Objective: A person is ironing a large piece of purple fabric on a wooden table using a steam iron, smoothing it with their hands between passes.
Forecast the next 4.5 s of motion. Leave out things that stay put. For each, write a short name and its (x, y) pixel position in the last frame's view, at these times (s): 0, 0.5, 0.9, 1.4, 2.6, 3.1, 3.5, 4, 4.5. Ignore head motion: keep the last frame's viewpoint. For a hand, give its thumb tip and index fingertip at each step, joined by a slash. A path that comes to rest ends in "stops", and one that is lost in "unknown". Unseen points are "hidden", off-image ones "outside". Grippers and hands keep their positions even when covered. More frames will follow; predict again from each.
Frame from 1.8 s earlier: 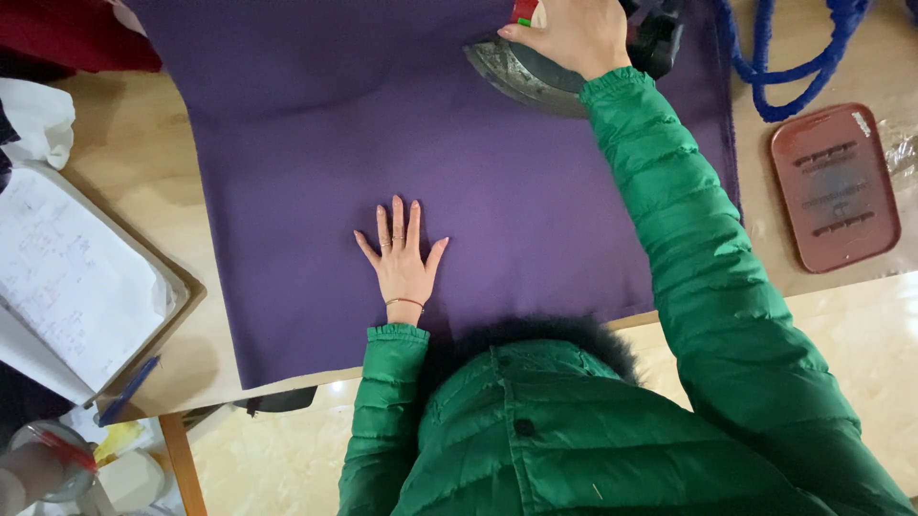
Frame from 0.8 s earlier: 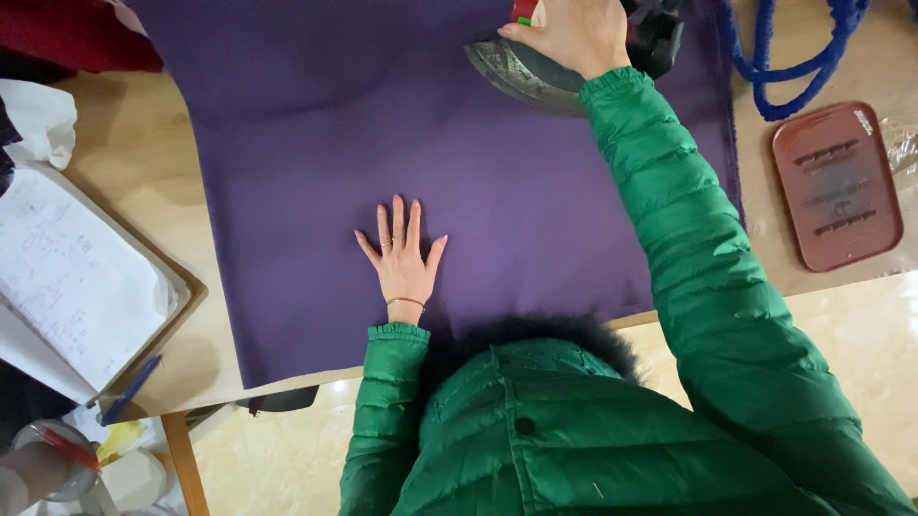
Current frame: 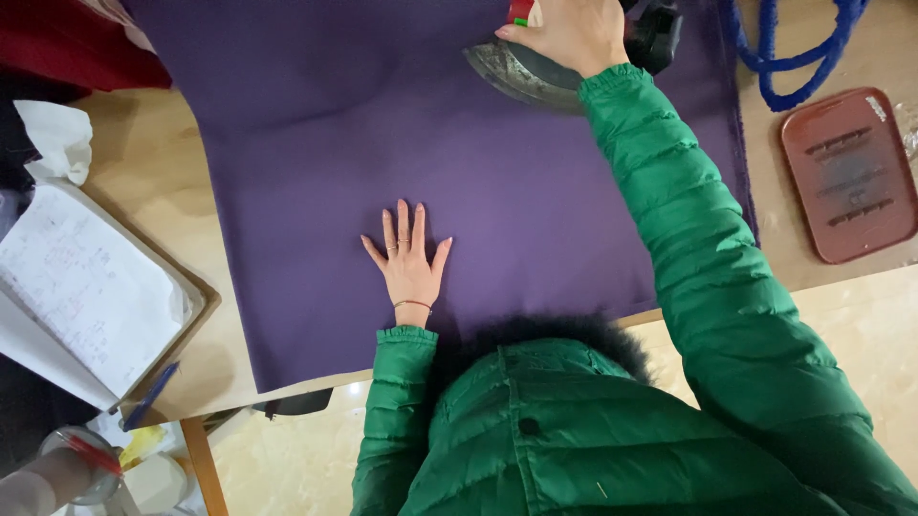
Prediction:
steam iron with red handle: (565, 50) (564, 67) (569, 215) (588, 178) (495, 209) (466, 118) (470, 229) (463, 176) (453, 145)
left hand: (448, 239)/(419, 206) (448, 234)/(418, 204) (446, 234)/(415, 204) (446, 235)/(415, 205) (487, 323)/(476, 284) (485, 318)/(474, 287) (483, 332)/(487, 329) (483, 315)/(479, 283) (482, 314)/(479, 284)
right hand: (499, 30)/(548, 9) (496, 50)/(533, 25) (507, 224)/(536, 193) (530, 188)/(561, 154) (435, 221)/(453, 188) (394, 119)/(424, 72) (406, 250)/(430, 211) (394, 179)/(422, 144) (384, 142)/(423, 115)

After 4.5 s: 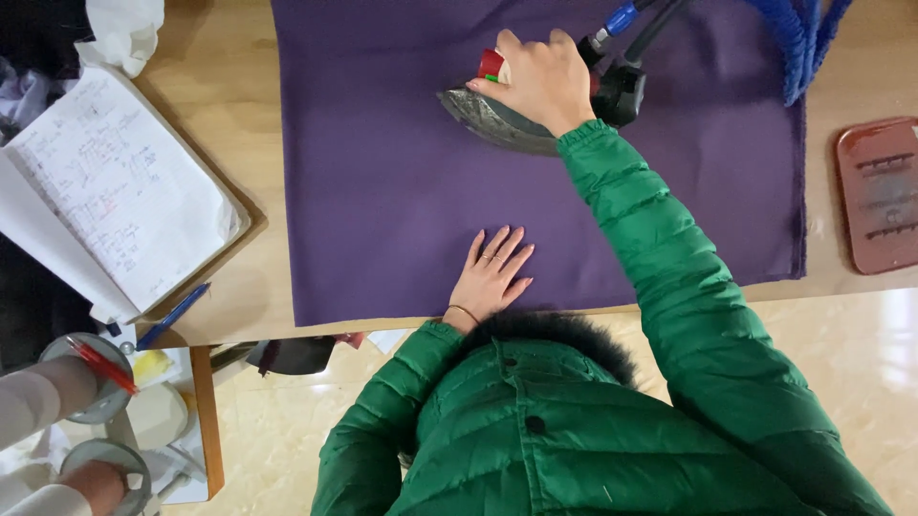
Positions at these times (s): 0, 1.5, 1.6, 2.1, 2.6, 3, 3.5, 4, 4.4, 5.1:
steam iron with red handle: (539, 97) (539, 97) (540, 96) (539, 95) (543, 90) (557, 229) (563, 132) (576, 167) (604, 262) (601, 254)
left hand: (530, 277)/(532, 246) (530, 276)/(532, 246) (530, 276)/(532, 246) (530, 275)/(532, 245) (520, 267)/(525, 261) (489, 276)/(494, 268) (528, 305)/(525, 293) (557, 343)/(553, 336) (581, 363)/(581, 358) (586, 375)/(585, 371)
right hand: (469, 83)/(517, 61) (468, 84)/(516, 55) (467, 84)/(513, 52) (467, 83)/(515, 56) (470, 81)/(514, 54) (494, 246)/(521, 215) (497, 119)/(543, 84) (514, 178)/(549, 147) (549, 286)/(576, 250) (542, 277)/(582, 247)

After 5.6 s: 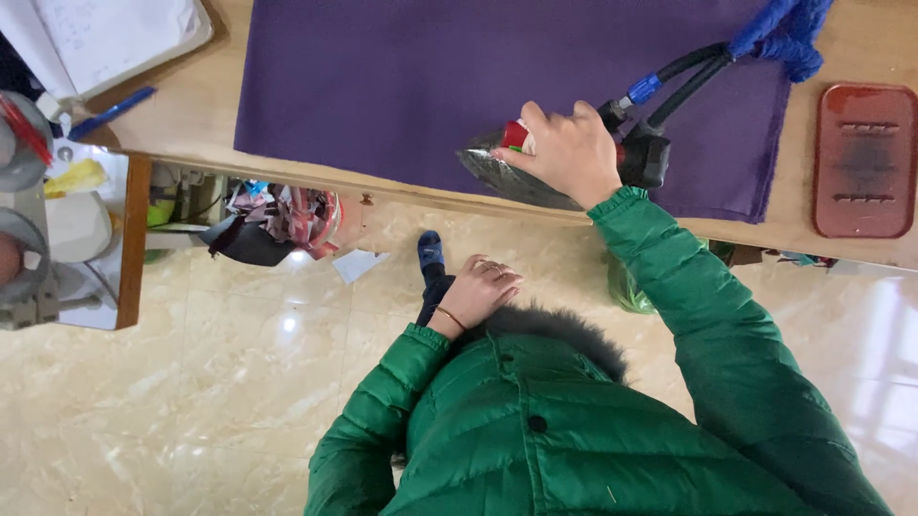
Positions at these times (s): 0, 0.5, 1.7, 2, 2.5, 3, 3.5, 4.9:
steam iron with red handle: (562, 161) (555, 97) (905, 168) (898, 177) (868, 184) stops
large purple fabric: (514, 75) (514, 75) (514, 75) (514, 75) (514, 75) (520, 74) (488, 152) (515, 73)
left hand: (518, 288)/(518, 283) (483, 242)/(482, 235) (529, 180)/(522, 138) (511, 174)/(511, 154) (270, 99)/(223, 83) (234, 66)/(225, 60) (205, 206)/(199, 199) outside
right hand: (495, 150)/(539, 128) (498, 96)/(535, 63) (909, 153)/(898, 139) (906, 178)/(908, 172) (722, 119)/(773, 94) (805, 120)/(806, 128) (766, 248)/(767, 237) (655, 132)/(684, 107)

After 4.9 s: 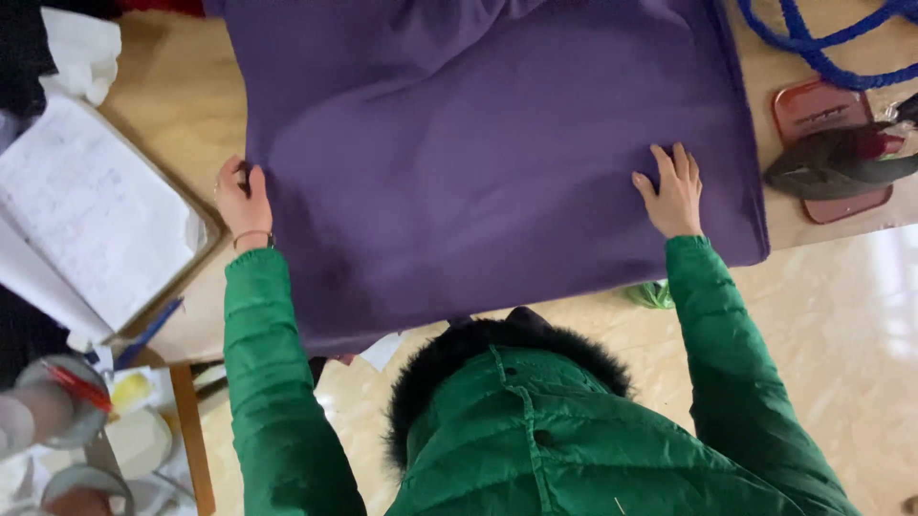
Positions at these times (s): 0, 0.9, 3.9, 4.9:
large purple fabric: (495, 161) (463, 124) (483, 94) (483, 133)
left hand: (258, 161)/(240, 154) (244, 34)/(238, 59) (326, 27)/outside (291, 80)/(280, 62)
right hand: (637, 172)/(655, 143) outside outside (561, 64)/(566, 3)

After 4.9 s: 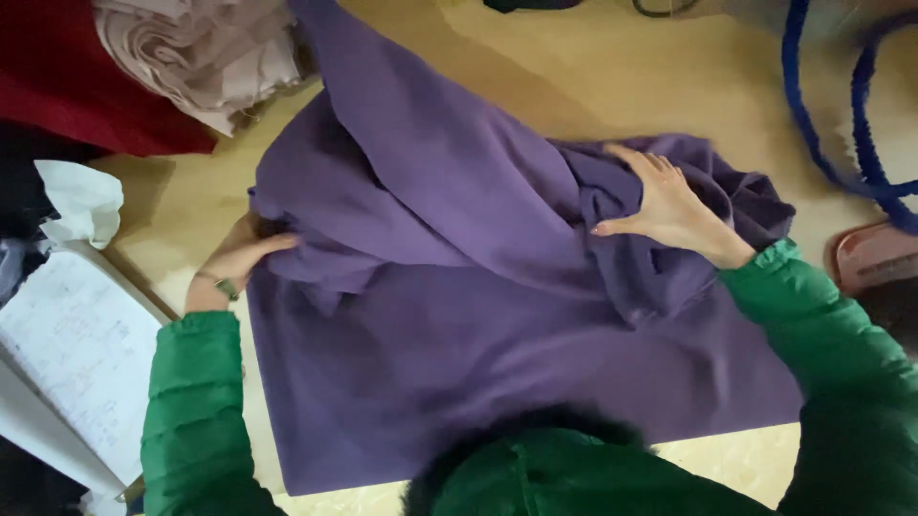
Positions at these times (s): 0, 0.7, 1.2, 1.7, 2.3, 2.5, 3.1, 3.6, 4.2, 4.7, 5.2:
large purple fabric: (509, 287) (510, 259) (510, 239) (491, 227) (504, 240) (507, 253) (503, 264) (503, 264) (499, 236) stops

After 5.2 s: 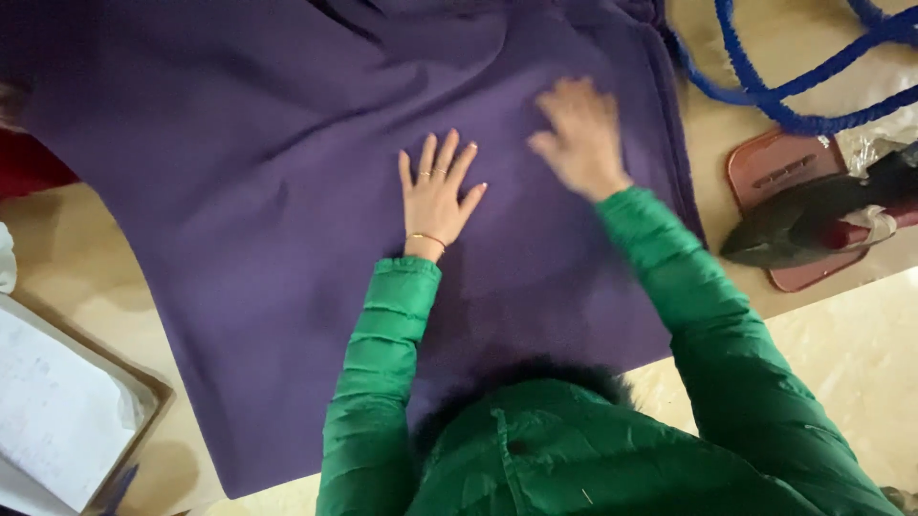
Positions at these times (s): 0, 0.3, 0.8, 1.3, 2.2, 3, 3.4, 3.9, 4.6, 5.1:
steam iron with red handle: (832, 221) (832, 221) (832, 221) (832, 221) (832, 221) (832, 221) (832, 221) (827, 200) (644, 314) (576, 326)
large purple fabric: (409, 218) (409, 218) (409, 218) (409, 218) (428, 256) (429, 273) stops
left hand: (476, 178)/(463, 139) (446, 142)/(421, 105) (440, 128)/(420, 86) (442, 137)/(430, 95) (301, 410)/(258, 400) (545, 313)/(529, 274) (581, 362)/(583, 320) (601, 384)/(636, 353) (435, 356)/(400, 326) (422, 370)/(394, 338)
right hand: (550, 125)/(560, 85) (606, 59)/(623, 33) (576, 5)/outside (462, 170)/(451, 127) (622, 283)/(628, 245) (551, 226)/(560, 187) (635, 275)/(649, 235) (850, 201)/(857, 158) (617, 314)/(620, 295) (526, 329)/(569, 307)

